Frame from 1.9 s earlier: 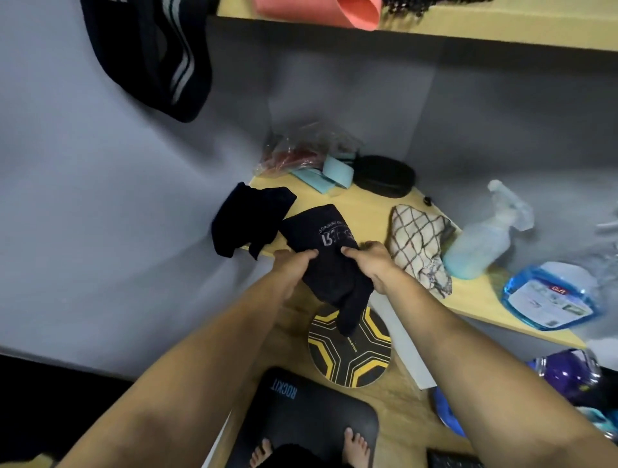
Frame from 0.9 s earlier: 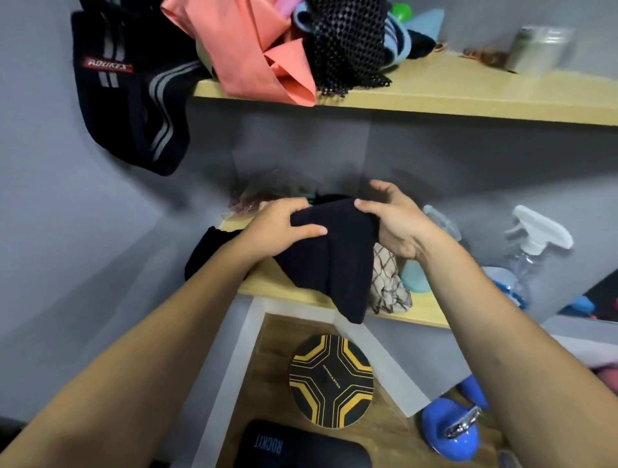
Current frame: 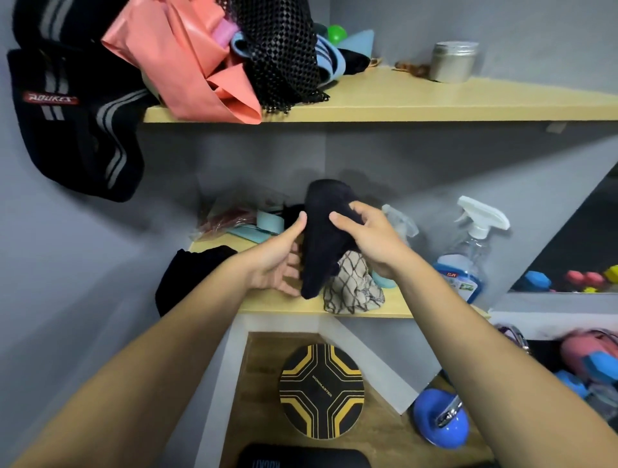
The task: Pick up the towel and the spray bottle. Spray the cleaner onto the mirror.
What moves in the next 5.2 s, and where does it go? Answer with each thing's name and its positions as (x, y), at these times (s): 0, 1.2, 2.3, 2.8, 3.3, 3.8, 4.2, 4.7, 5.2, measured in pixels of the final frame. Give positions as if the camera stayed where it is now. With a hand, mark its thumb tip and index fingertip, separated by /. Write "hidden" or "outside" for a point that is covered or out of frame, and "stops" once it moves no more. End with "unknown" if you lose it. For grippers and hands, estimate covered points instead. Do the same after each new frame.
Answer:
black towel with logo: (324, 232) (355, 282) (340, 277) (323, 307) (219, 432) hidden hidden hidden outside
frosted white spray bottle: (398, 232) (398, 232) (391, 248) (375, 259) (301, 382) outside outside outside outside
left hand: (309, 211)/(318, 251) (375, 247)/(342, 244) (333, 267)/(327, 247) (295, 281)/(307, 277) (215, 341)/(207, 306) outside unknown
right hand: (328, 214)/(333, 221) (361, 282)/(356, 276) (382, 234)/(403, 221) (363, 237)/(378, 235) (275, 354)/(243, 343) outside unknown

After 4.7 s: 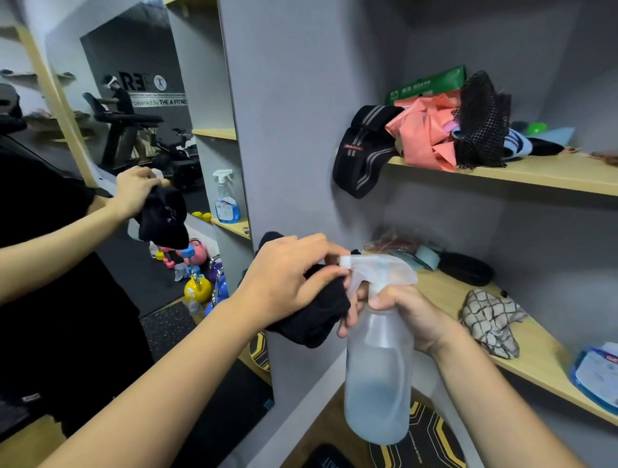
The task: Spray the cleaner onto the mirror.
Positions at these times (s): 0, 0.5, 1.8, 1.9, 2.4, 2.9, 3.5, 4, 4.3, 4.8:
black towel with logo: (317, 314) (303, 338) outside outside (86, 12) (185, 216) outside outside outside outside
frosted white spray bottle: (379, 352) (369, 332) outside outside outside (214, 112) (229, 323) outside outside outside
left hand: (341, 262)/(343, 253) (343, 262)/(344, 269) outside outside outside (255, 138)/(193, 89) (264, 356)/(216, 307) outside outside outside
right hand: (367, 309)/(347, 320) (366, 304)/(363, 299) outside outside outside (183, 39)/(190, 52) (207, 280)/(210, 279) (206, 445)/(209, 434) outside outside/(186, 456)

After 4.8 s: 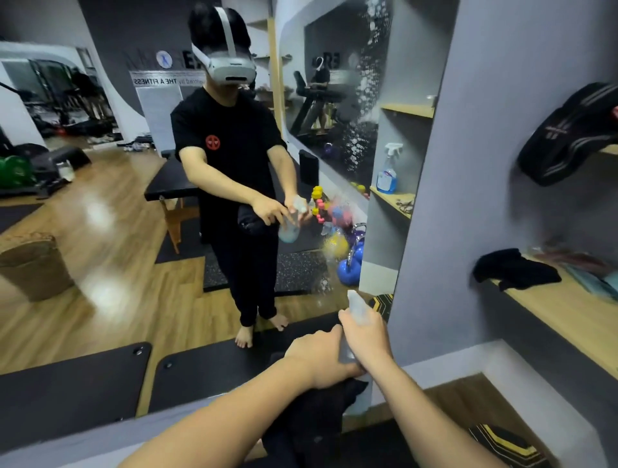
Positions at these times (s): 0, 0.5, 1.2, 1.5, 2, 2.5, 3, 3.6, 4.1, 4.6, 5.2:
black towel with logo: (311, 413) (230, 53) (191, 46) (219, 169) (236, 301) (231, 404) outside (133, 437) outside outside outside
frosted white spray bottle: (351, 351) outside outside (258, 79) (276, 235) (278, 328) (278, 398) (183, 339) outside outside outside
left hand: (366, 365)/(343, 334) outside outside (280, 88)/(239, 40) (289, 240)/(257, 212) (286, 330)/(256, 299) (286, 403)/(256, 385) (194, 348)/(176, 310) outside outside outside
right hand: (343, 310)/(345, 306) outside outside (231, 4)/(232, 24) (252, 195)/(255, 197) (256, 290)/(259, 292) (256, 355)/(254, 338) (167, 295)/(168, 293) outside outside outside

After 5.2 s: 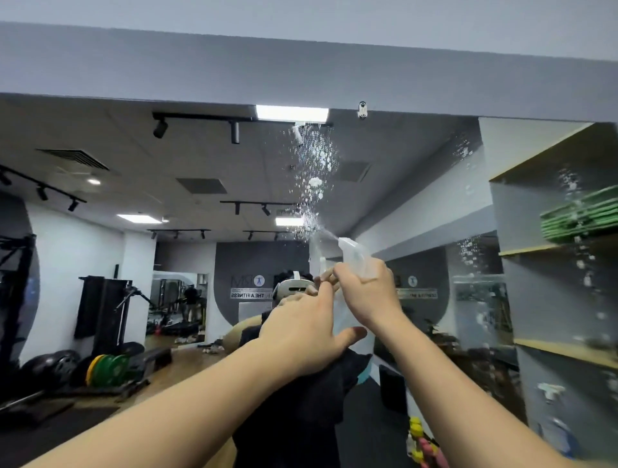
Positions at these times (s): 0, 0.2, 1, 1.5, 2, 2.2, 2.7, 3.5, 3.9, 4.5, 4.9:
black towel with logo: (309, 398) (292, 460) outside outside hidden outside outside outside outside outside outside
frosted white spray bottle: (350, 311) (340, 360) outside outside outside outside (112, 390) (24, 251) (17, 275) outside outside
left hand: (364, 324)/(334, 291) (356, 374)/(324, 330) outside outside outside outside (83, 407)/(122, 361) (21, 258)/(45, 230) (8, 286)/(35, 256) outside outside
right hand: (336, 267)/(332, 279) (326, 309)/(323, 322) outside outside outside outside (81, 318)/(117, 325) (24, 207)/(25, 227) (14, 227)/(23, 245) outside outside

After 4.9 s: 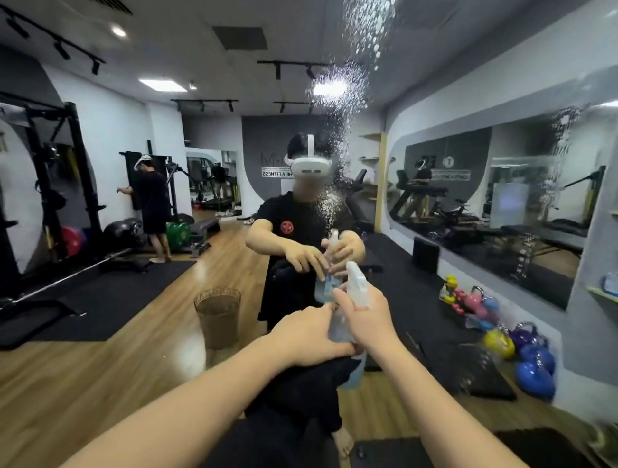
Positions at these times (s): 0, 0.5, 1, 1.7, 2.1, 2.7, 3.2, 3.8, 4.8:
black towel with logo: (299, 388) outside outside (154, 281) (78, 163) (66, 283) (32, 402) outside outside
frosted white spray bottle: (346, 328) (310, 441) outside (216, 200) (143, 66) (122, 198) (102, 317) (121, 441) (16, 310)
left hand: (364, 348)/(341, 305) (324, 464)/(304, 421) outside (230, 219)/(215, 191) (161, 89)/(146, 68) (145, 217)/(130, 178) (115, 334)/(111, 299) (119, 458)/(125, 424) (8, 327)/(27, 300)
right hand: (336, 292)/(338, 298) (302, 400)/(306, 404) outside (202, 150)/(209, 163) outside/(137, 23) (104, 151)/(120, 172) (94, 280)/(98, 285) (114, 397)/(133, 378) (3, 274)/(23, 274)

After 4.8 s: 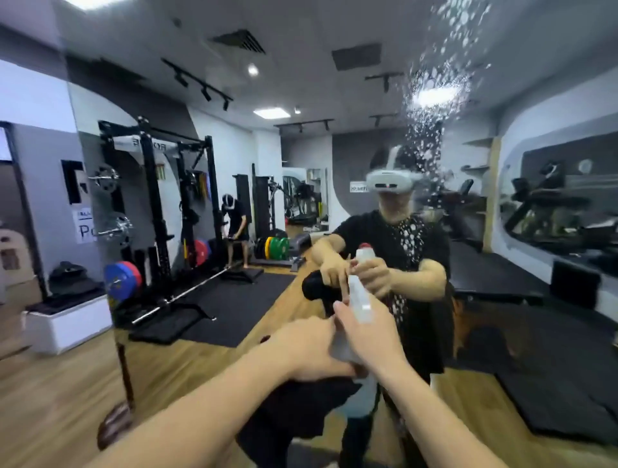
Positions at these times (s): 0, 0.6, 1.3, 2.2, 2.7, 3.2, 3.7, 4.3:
black towel with logo: (292, 410) (194, 190) (176, 255) (179, 407) outside outside outside outside
frosted white spray bottle: (351, 347) (258, 106) (237, 186) (244, 329) (245, 408) outside outside outside
left hand: (366, 371)/(348, 335) (268, 120)/(250, 85) (250, 197)/(229, 164) (255, 342)/(230, 308) (256, 419)/(233, 385) outside/(245, 450) outside outside
right hand: (337, 306)/(344, 306) (241, 47)/(250, 68) (223, 138)/(232, 155) (223, 289)/(235, 302) (228, 365)/(237, 379) (246, 425)/(248, 404) outside/(257, 445) outside

